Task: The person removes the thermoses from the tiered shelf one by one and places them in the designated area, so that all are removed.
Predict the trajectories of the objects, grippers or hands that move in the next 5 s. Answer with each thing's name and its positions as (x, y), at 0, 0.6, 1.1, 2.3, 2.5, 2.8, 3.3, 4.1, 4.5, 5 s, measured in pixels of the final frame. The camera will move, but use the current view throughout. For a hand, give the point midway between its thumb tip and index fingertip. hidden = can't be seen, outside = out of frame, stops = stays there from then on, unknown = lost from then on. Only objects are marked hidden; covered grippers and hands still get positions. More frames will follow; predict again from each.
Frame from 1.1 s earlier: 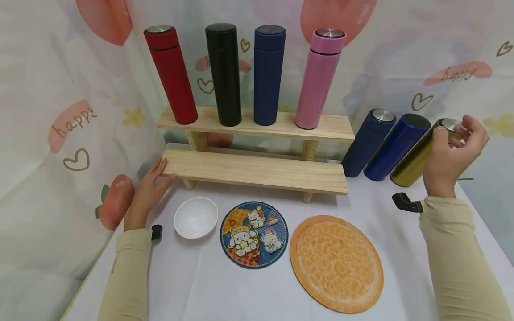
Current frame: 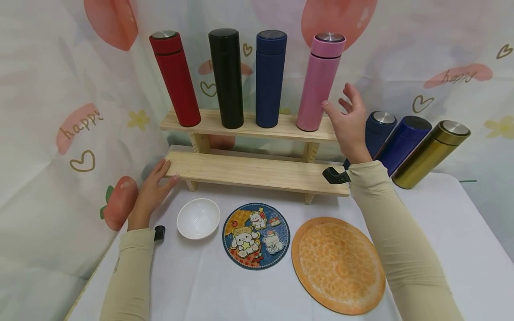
pink thermos: (320, 83) (319, 83) (326, 85) (381, 104) (386, 108) (392, 120) (385, 144) (377, 164) (378, 163) (374, 165)
right hand: (344, 93) (326, 87) (331, 88) (383, 112) (390, 116) (397, 126) (391, 148) (383, 166) (382, 167) (391, 162)

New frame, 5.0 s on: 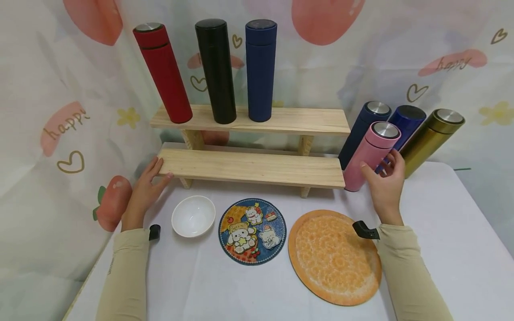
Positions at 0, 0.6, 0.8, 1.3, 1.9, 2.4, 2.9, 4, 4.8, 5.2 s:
matte blue thermos with dark lid: (261, 71) (261, 71) (261, 71) (261, 71) (261, 71) (260, 73) (265, 76) (319, 91) (383, 107) (417, 111)
right hand: (386, 154) (400, 116) (383, 106) (325, 89) (284, 81) (272, 78) (275, 81) (323, 100) (381, 117) (410, 123)

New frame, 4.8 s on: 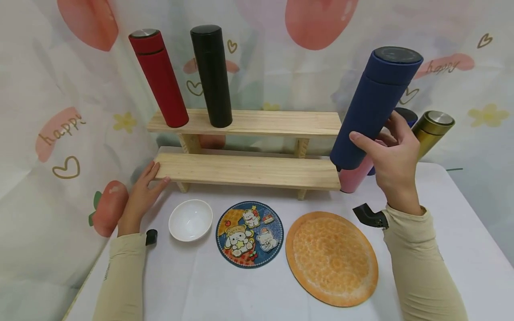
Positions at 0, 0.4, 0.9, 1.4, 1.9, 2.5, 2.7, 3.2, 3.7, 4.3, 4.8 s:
matte blue thermos with dark lid: (373, 109) (405, 113) (440, 122) (426, 140) (407, 154) (397, 160) stops
right hand: (373, 119) (401, 124) (432, 132) (423, 145) (408, 157) (398, 163) (397, 163) (403, 161) (429, 139) (375, 124) (300, 115)

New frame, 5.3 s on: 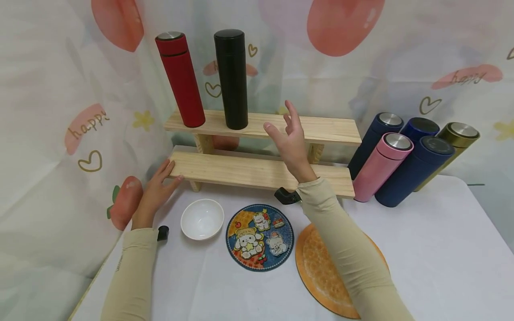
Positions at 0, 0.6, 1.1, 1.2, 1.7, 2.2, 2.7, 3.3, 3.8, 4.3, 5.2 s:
black thermos: (233, 79) (233, 79) (233, 79) (233, 80) (233, 79) (240, 80) (258, 96) (287, 113) (312, 132) (337, 146) (424, 163)
right hand: (285, 111) (260, 99) (247, 87) (245, 87) (244, 90) (252, 93) (269, 107) (298, 126) (322, 143) (345, 156) (424, 176)

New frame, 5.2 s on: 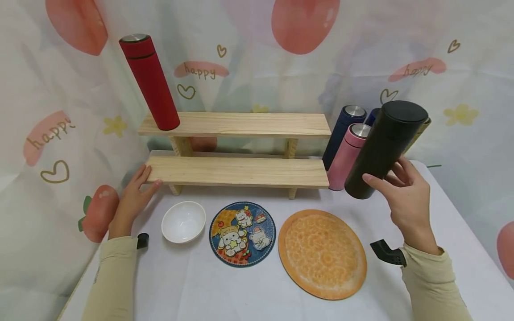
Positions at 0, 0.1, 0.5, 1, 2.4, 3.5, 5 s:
black thermos: (383, 150) (394, 152) (424, 155) (422, 157) (409, 162) (402, 161) (402, 161)
right hand: (384, 162) (394, 163) (420, 165) (420, 165) (411, 168) (383, 154) (251, 125)

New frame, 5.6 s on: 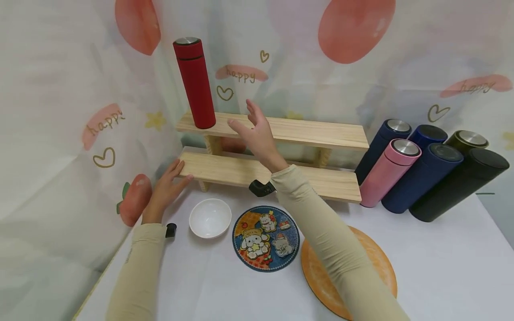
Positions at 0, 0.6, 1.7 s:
right hand: (248, 109) (223, 89) unknown

